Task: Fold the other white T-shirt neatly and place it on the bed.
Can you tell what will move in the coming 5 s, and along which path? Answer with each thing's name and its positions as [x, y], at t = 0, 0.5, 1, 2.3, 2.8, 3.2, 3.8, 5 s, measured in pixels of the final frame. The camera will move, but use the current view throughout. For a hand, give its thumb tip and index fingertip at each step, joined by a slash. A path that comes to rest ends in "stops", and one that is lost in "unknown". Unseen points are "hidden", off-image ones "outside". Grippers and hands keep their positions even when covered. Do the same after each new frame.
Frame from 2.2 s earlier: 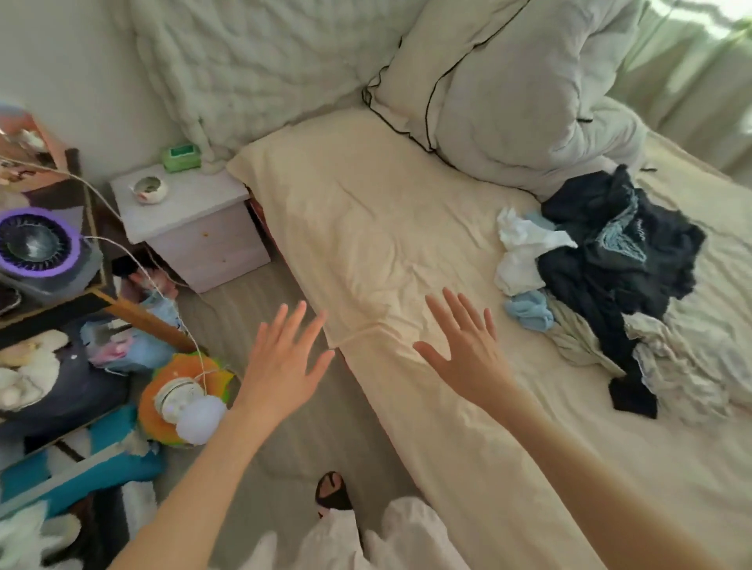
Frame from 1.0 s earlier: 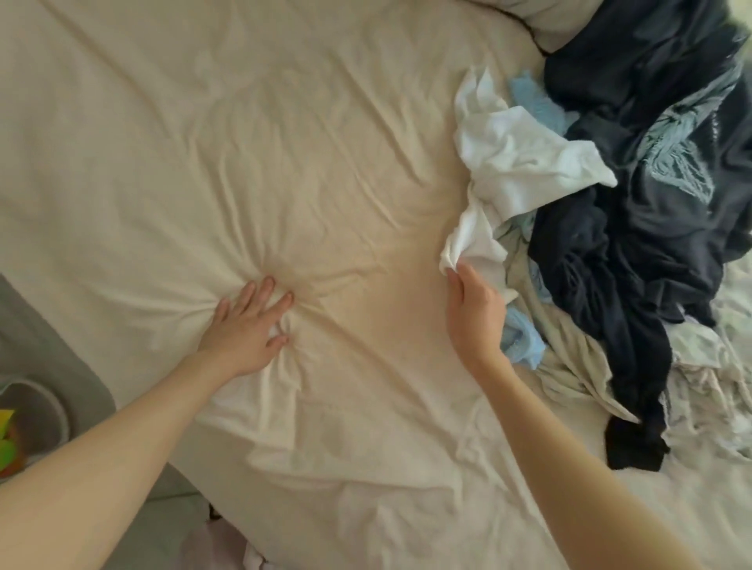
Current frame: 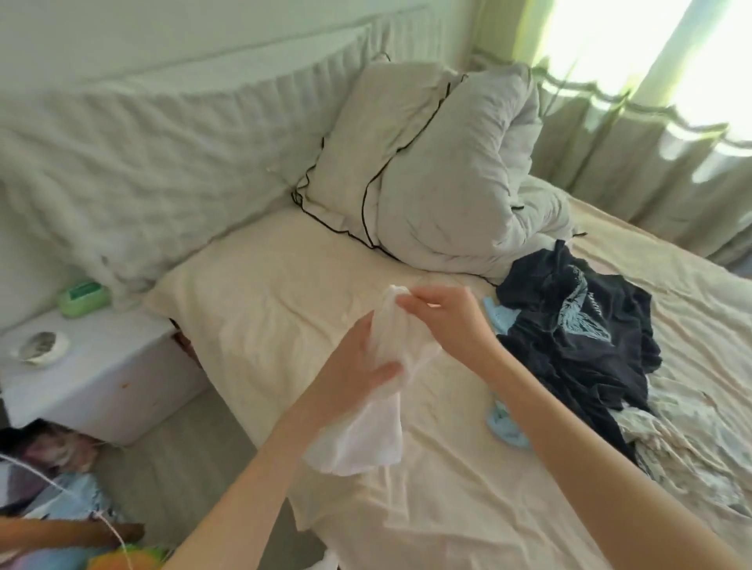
white T-shirt with pink lettering: [378, 394] [365, 312] [453, 231] [359, 338] [380, 331] [370, 364] [393, 453] [378, 401]
left hand: [403, 361]/[391, 315] [340, 275]/[338, 274] [406, 297]/[382, 253] [288, 238]/[308, 217] [298, 238]/[300, 235] [300, 241]/[298, 242] [314, 408]/[322, 428] [322, 314]/[317, 320]
right hand: [396, 296]/[405, 320] [468, 111]/[458, 125] [450, 63]/[437, 60] [426, 215]/[414, 220] [466, 235]/[453, 230] [476, 231]/[488, 254] [487, 379]/[508, 406] [409, 305]/[418, 313]

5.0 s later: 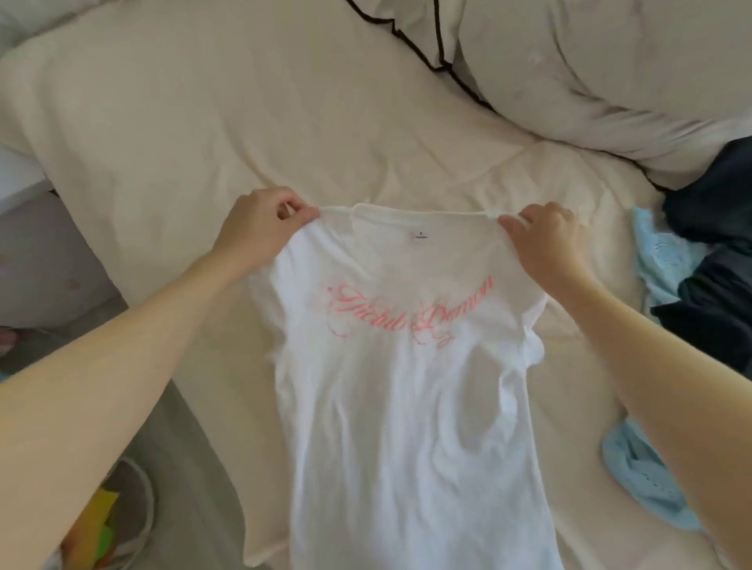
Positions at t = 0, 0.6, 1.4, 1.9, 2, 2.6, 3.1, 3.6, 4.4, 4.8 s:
white T-shirt with pink lettering: [411, 394] [411, 384] [389, 390] [408, 406] [413, 401] [418, 405] [413, 383] [421, 401] [408, 420] [408, 423]
left hand: [318, 206]/[306, 218] [298, 282]/[295, 280] [237, 345]/[224, 337] [409, 374]/[413, 331] [406, 378]/[410, 334] [492, 343]/[506, 307] [466, 422]/[481, 385] [435, 524]/[450, 485] [319, 545]/[316, 538] outside
right hand: [509, 212]/[518, 230] [328, 366]/[339, 328] [375, 414]/[379, 382] [535, 329]/[516, 336] [534, 325]/[532, 328] [570, 303]/[569, 300] [539, 468]/[539, 464] [573, 534]/[568, 548] outside outside

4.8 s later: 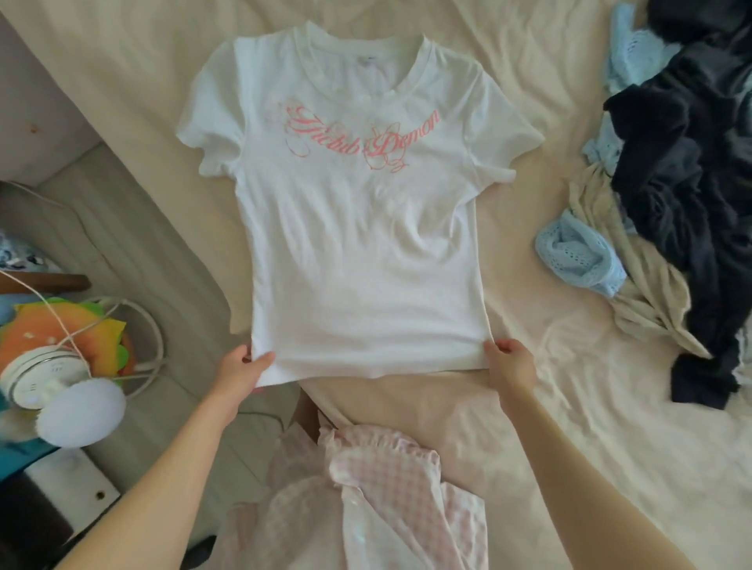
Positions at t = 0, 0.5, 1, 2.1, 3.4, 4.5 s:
white T-shirt with pink lettering: [364, 217] [357, 217] [329, 200] [344, 212] [387, 208] [384, 210]
left hand: [273, 353]/[268, 350] [219, 206]/[227, 211] [219, 144]/[213, 114] [257, 166]/[246, 163] [352, 138]/[358, 143] [464, 90]/[462, 75]
right hand: [492, 343]/[488, 346] [386, 235]/[395, 208] [312, 139]/[305, 141] [275, 45]/[284, 38] [468, 148]/[461, 135] [451, 192]/[456, 184]

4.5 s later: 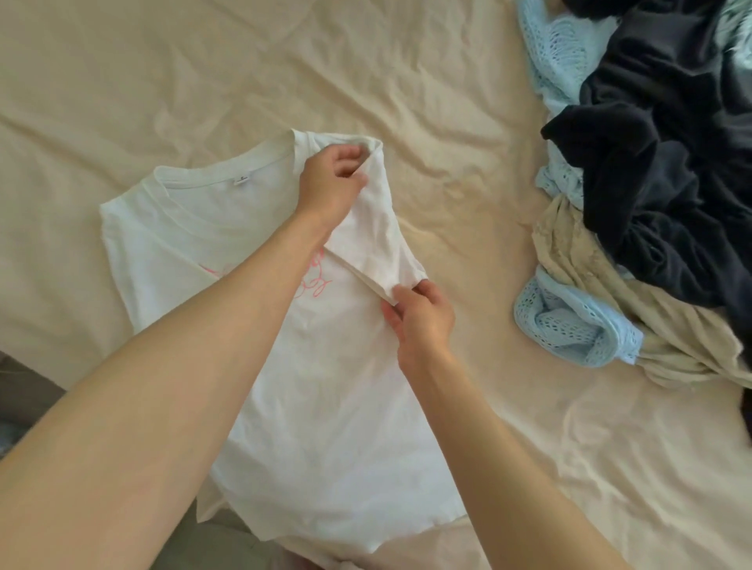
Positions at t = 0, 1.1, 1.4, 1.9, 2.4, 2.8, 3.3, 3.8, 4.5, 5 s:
white T-shirt with pink lettering: [317, 347] [293, 350] [293, 350] [299, 349] [295, 390] [256, 323] [266, 262] [265, 260] [265, 268] [283, 318]
left hand: [367, 171]/[361, 151] [200, 366]/[177, 321] [226, 456]/[214, 413] [248, 510]/[245, 496] outside [34, 406]/[48, 416] [101, 280]/[105, 266] [167, 228]/[149, 185] [124, 389]/[129, 400] [136, 426]/[143, 426]
right hand: [393, 291]/[396, 280] [347, 376]/[348, 330] [392, 449]/[394, 405] [466, 442]/[474, 429] [496, 462]/[490, 463] [451, 256]/[436, 271] [372, 193]/[370, 191] [323, 188]/[318, 138] [429, 296]/[434, 300] [358, 388]/[356, 349]

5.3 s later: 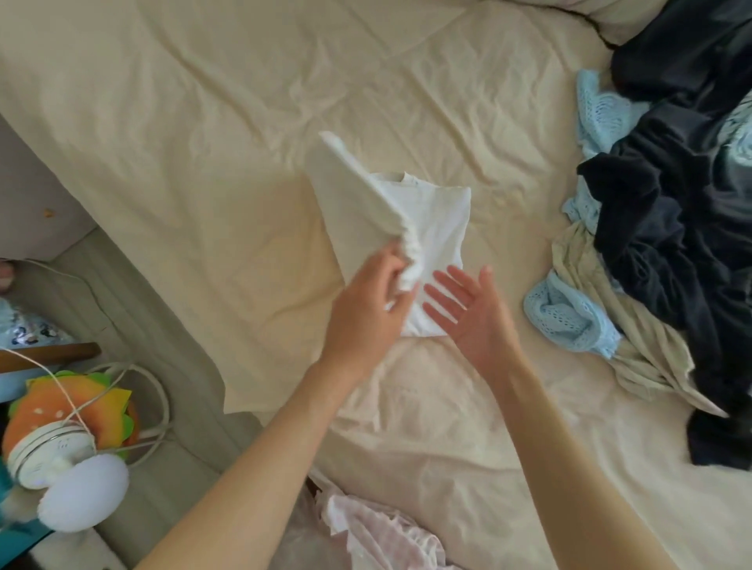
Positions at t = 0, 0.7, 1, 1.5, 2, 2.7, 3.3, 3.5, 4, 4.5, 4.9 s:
white T-shirt with pink lettering: [388, 229] [407, 256] [408, 256] [413, 331] [410, 306] [408, 305] [401, 349] [406, 409] outside outside outside
left hand: [414, 280]/[402, 272] [350, 351]/[375, 311] [342, 345]/[366, 322] [352, 359]/[367, 346] [357, 300]/[357, 306] [355, 289]/[356, 289] [343, 329]/[346, 329] [348, 381]/[351, 379] [529, 566]/[530, 565] outside outside
right hand: [480, 267]/[445, 269] [462, 297]/[467, 294] [451, 314]/[457, 305] [468, 367]/[468, 375] [451, 300]/[475, 285] [455, 300]/[455, 315] [454, 346]/[451, 351] [469, 419]/[462, 417] outside outside outside

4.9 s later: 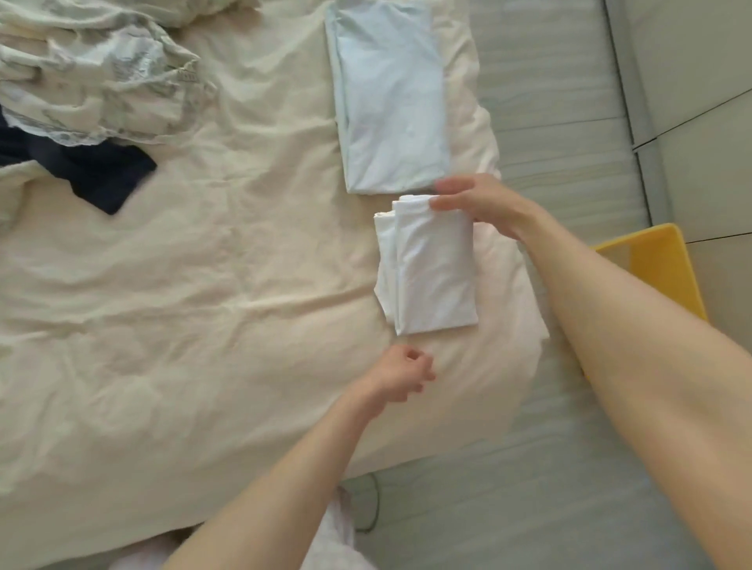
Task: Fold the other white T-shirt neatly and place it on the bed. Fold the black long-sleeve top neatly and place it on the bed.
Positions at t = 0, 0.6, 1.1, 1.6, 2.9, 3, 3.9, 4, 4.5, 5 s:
black long-sleeve top: [82, 165] [82, 165] [82, 165] [82, 165] outside outside hidden hidden hidden hidden
left hand: [427, 354]/[434, 366] [400, 286]/[414, 241] [173, 375]/[152, 315] outside outside outside unknown
right hand: [429, 202]/[427, 191] [430, 269]/[436, 229] [261, 367]/[273, 302] outside outside outside unknown

